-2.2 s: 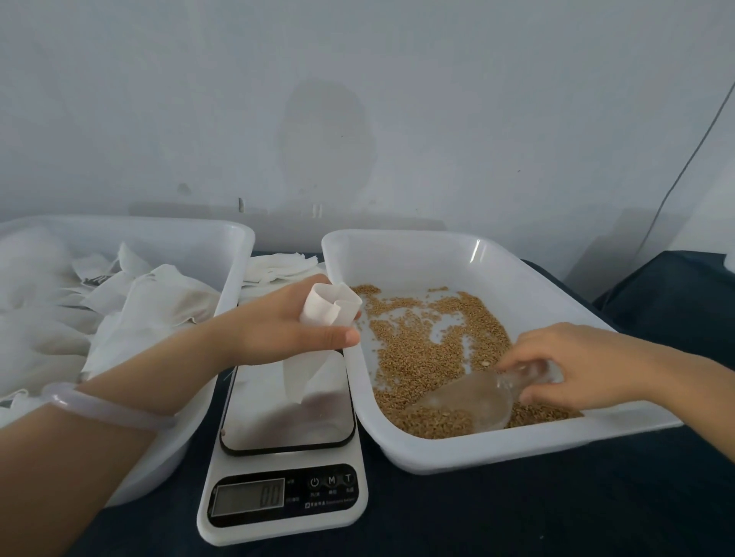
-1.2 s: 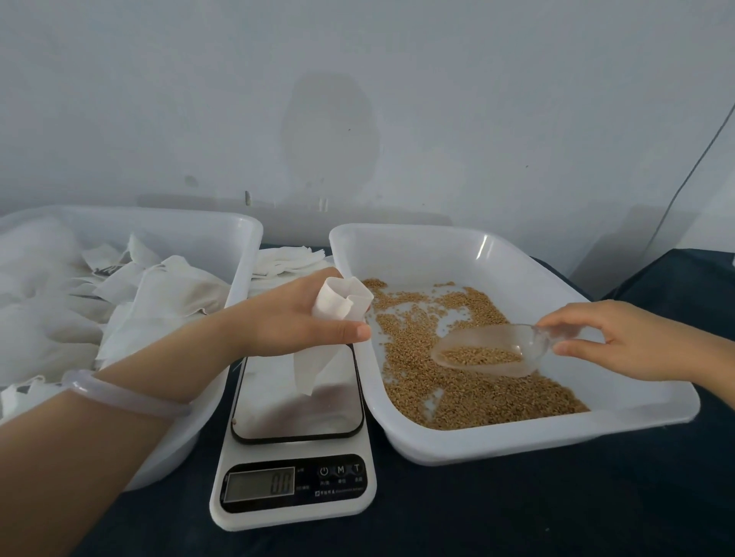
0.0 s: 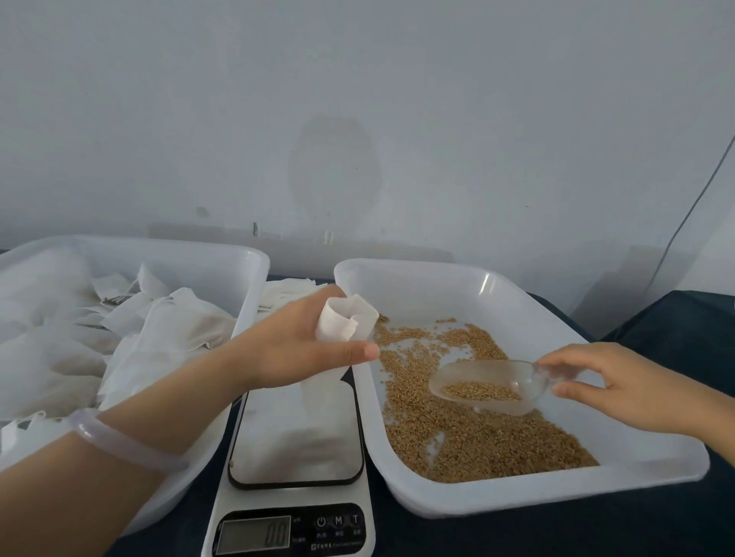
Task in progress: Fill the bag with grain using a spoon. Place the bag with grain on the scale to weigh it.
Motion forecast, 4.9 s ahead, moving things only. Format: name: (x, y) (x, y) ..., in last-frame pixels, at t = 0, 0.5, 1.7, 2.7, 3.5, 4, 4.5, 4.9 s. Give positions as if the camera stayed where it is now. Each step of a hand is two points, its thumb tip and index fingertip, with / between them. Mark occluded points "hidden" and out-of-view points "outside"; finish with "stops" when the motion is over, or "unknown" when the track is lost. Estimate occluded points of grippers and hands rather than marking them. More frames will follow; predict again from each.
clear plastic scoop: (505, 385) (551, 311) (530, 314) (535, 297) (526, 402) (466, 427) (527, 394) (537, 312)
small white drawstring bag: (333, 348) (421, 337) (443, 377) (448, 383) (414, 333) (408, 351) (409, 349) (427, 373)
left hand: (391, 344)/(374, 315) (463, 341)/(430, 301) (484, 376)/(439, 342) (488, 365)/(439, 341) (453, 300)/(442, 336) (443, 323)/(425, 322) (454, 330)/(429, 323) (472, 370)/(433, 342)
right hand: (546, 391)/(530, 370) (597, 314)/(566, 291) (563, 300)/(533, 280) (575, 272)/(547, 258) (548, 386)/(527, 361) (489, 413)/(467, 390) (571, 398)/(544, 375) (595, 308)/(554, 282)

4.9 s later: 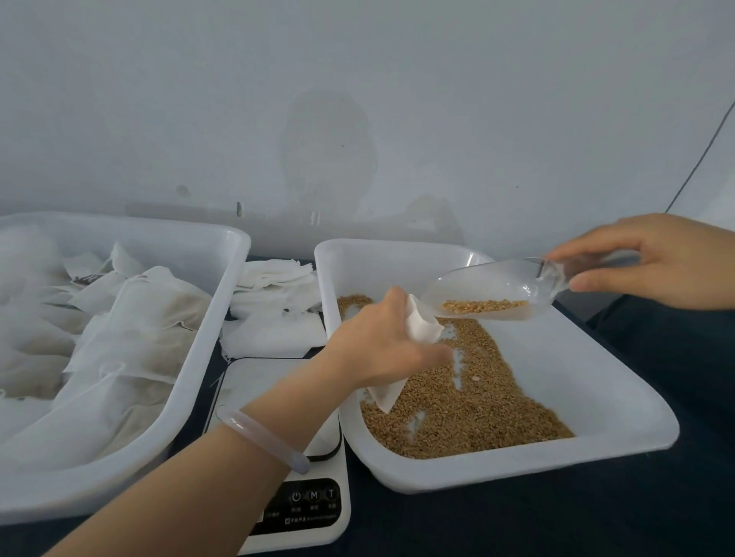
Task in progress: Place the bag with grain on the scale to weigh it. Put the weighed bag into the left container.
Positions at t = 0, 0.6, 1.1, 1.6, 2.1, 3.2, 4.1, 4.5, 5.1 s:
clear plastic scoop: (517, 287) (510, 279) (508, 270) (516, 350) (508, 387) (512, 276) (472, 396) (440, 396) (440, 396)
small white drawstring bag: (407, 350) (407, 353) (405, 352) (396, 340) (393, 339) (401, 360) (385, 312) (406, 283) (357, 265)
left hand: (451, 347)/(413, 320) (453, 350)/(414, 322) (453, 344)/(415, 322) (439, 312)/(412, 304) (435, 310)/(411, 305) (456, 359)/(439, 324) (419, 285)/(422, 292) (438, 242)/(486, 246) (339, 284)/(337, 295)
right hand: (574, 282)/(534, 256) (557, 259)/(522, 238) (538, 262)/(517, 226) (556, 361)/(537, 341) (544, 388)/(516, 366) (543, 255)/(525, 234) (499, 405)/(483, 384) (438, 287)/(397, 286) (387, 266)/(368, 270)

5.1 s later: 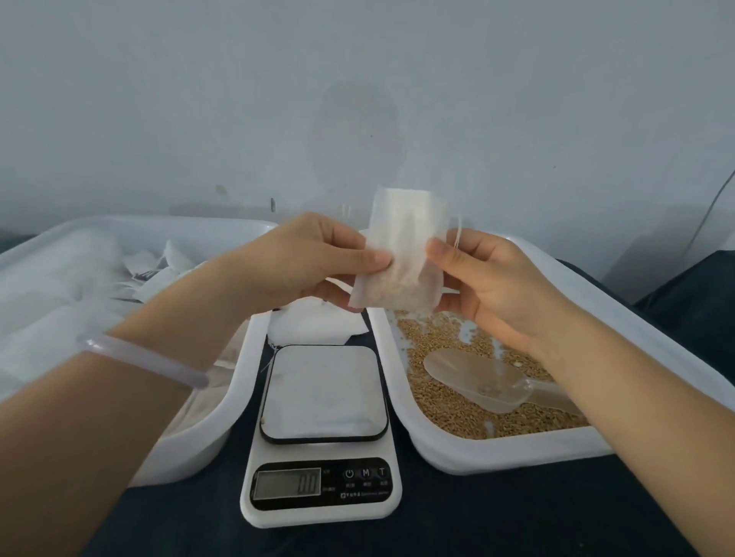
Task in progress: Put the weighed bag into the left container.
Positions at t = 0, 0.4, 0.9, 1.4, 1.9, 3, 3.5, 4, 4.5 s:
small white drawstring bag: (402, 250) (337, 306) (329, 345) (330, 358) stops
left hand: (387, 269)/(382, 281) (331, 325)/(323, 320) (315, 349)/(298, 352) (328, 368)/(323, 354) (336, 371)/(337, 339) (340, 370)/(338, 331) (344, 355)/(338, 333) (332, 334)/(337, 333) (331, 339)/(338, 333)
right hand: (434, 250)/(412, 256) (337, 322)/(348, 323) (328, 355)/(351, 344) (326, 373)/(327, 357) (322, 379)/(316, 332) (326, 375)/(314, 327) (325, 377)/(312, 329) (325, 373)/(316, 324) (323, 370)/(315, 332)

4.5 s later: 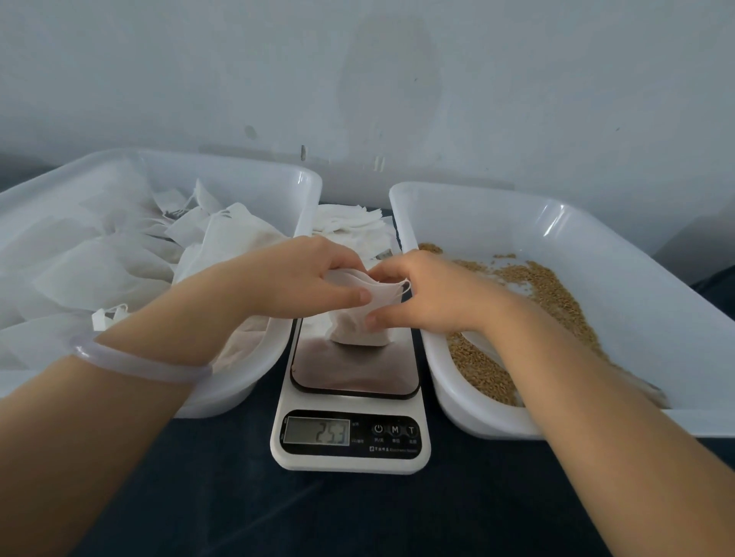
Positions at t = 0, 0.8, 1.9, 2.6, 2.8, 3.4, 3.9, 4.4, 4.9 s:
small white drawstring bag: (363, 308) (365, 298) (530, 298) (525, 297) (532, 285) (536, 277) (439, 211) (365, 284) (368, 309)
left hand: (367, 291)/(375, 287) (368, 266)/(362, 281) (375, 229)/(377, 221) (375, 236)/(379, 230) (375, 239)/(379, 233) (376, 243)/(380, 239) (418, 176)/(423, 180) (379, 244)/(369, 254) (363, 297)/(346, 300)
right hand: (357, 323)/(349, 284) (352, 306)/(371, 302) (528, 332)/(531, 326) (512, 322)/(517, 316) (512, 315)/(513, 308) (514, 295)/(512, 289) (402, 226)/(399, 217) (368, 265)/(396, 290) (361, 310)/(392, 316)

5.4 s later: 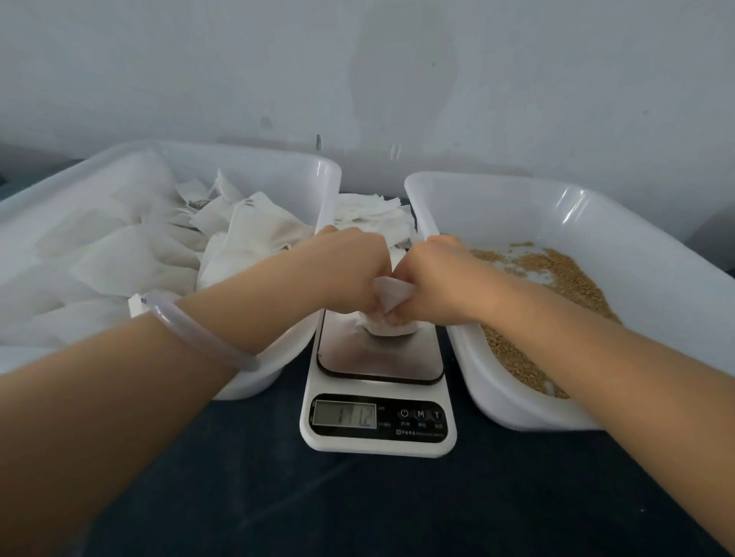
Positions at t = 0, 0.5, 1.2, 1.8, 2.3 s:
small white drawstring bag: (389, 306) (392, 308) (394, 305) (388, 276) (281, 180)
left hand: (387, 305)/(365, 299) (397, 314)/(396, 259) (395, 305)/(397, 255) (390, 268)/(373, 274) (270, 190)/(259, 204)
right hand: (371, 315)/(395, 312) (390, 306)/(381, 262) (393, 300)/(380, 261) (386, 250)/(388, 248) (401, 228)/(410, 202)

